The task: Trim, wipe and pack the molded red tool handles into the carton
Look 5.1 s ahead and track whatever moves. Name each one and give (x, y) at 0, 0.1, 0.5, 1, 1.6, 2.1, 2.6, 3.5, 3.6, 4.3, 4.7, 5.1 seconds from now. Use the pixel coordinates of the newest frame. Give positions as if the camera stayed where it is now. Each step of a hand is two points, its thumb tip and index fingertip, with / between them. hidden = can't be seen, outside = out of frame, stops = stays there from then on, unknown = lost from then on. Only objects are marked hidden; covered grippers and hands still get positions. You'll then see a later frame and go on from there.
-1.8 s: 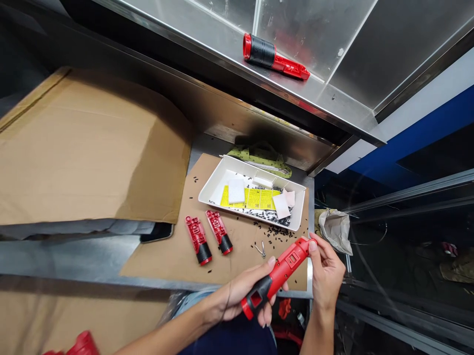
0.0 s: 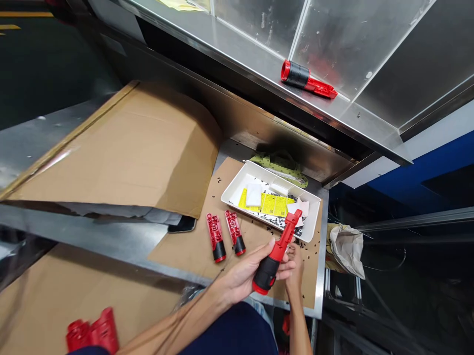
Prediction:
red and black tool handle: (278, 252) (278, 251) (287, 257) (288, 264) (293, 270) (296, 270) (297, 270) (296, 274) (297, 273) (297, 275) stops
small metal nippers: hidden (301, 258) (307, 296) (300, 312) (301, 314) (309, 317) (302, 316) (304, 320) (304, 320) (303, 318) (319, 329) (304, 322)
left hand: (279, 238)/(287, 247) (279, 238)/(286, 246) (289, 252)/(298, 239) (290, 259)/(303, 243) (296, 264)/(308, 248) (298, 264)/(309, 248) (303, 268)/(309, 246) (303, 272)/(309, 248) (304, 273)/(310, 248) (303, 272)/(309, 248) (300, 272)/(311, 254) (304, 274)/(312, 251)

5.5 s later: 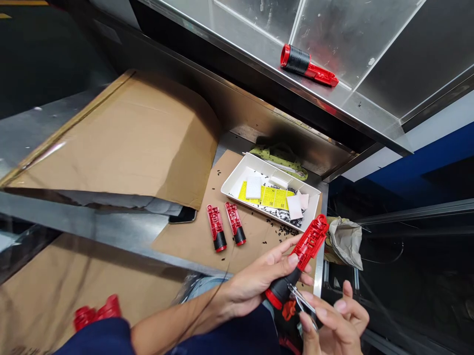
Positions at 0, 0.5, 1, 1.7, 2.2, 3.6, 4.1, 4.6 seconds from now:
red and black tool handle: (297, 261) (299, 260) (302, 257) (301, 250) (299, 244) (249, 245) (261, 234) (261, 234)
red and black tool handle: (235, 224) (235, 224) (235, 224) (235, 224) (235, 224) (235, 224) (232, 223) (257, 233)
small metal nippers: (304, 303) (303, 300) (318, 305) (316, 303) (304, 294) hidden hidden hidden
left hand: (302, 259)/(310, 238) (302, 253)/(310, 240) (302, 252)/(310, 241) (300, 248)/(311, 238) (302, 246)/(311, 235) (238, 235)/(239, 224) (213, 208)/(213, 200) unknown
right hand: (302, 310)/(311, 319) (301, 307)/(313, 315) (317, 316)/(329, 324) (312, 313)/(323, 323) (301, 302)/(310, 308) (257, 260)/(264, 273) (233, 244)/(239, 245) (276, 266)/(261, 271)

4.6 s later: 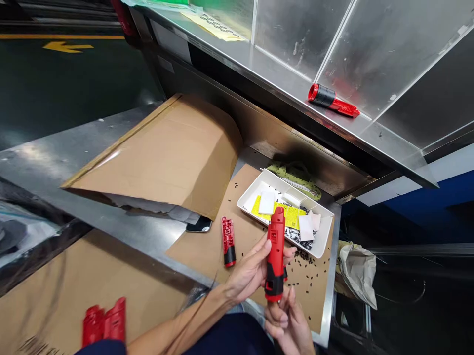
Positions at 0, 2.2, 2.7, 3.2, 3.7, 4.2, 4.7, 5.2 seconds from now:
red and black tool handle: (276, 254) (302, 295) (305, 297) (305, 295) (306, 296) (303, 292) (303, 291) (300, 287)
small metal nippers: hidden hidden (306, 344) (309, 342) (312, 341) (309, 337) (310, 333) (344, 351)

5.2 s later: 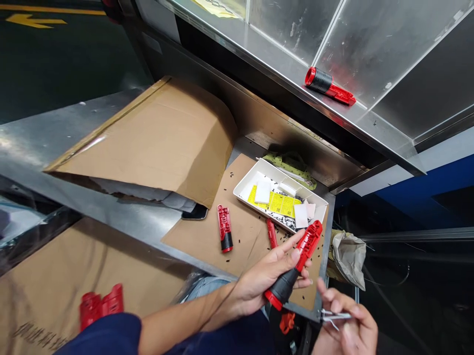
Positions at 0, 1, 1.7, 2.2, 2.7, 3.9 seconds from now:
red and black tool handle: (294, 264) (251, 228) stops
red and black tool handle: (225, 229) (221, 230) (262, 237) (289, 257) (295, 262) (301, 269)
small metal nippers: (333, 318) hidden hidden (324, 301) (308, 314) (306, 319)
left hand: (304, 252)/(304, 233) (190, 205)/(188, 199) (268, 219)/(278, 229) (296, 245)/(300, 228) (302, 255)/(310, 235) (310, 263)/(316, 242)
right hand: (339, 323)/(340, 311) (216, 252)/(225, 251) (278, 286)/(262, 272) (320, 310)/(332, 295) (304, 322)/(318, 331) (304, 330)/(321, 336)

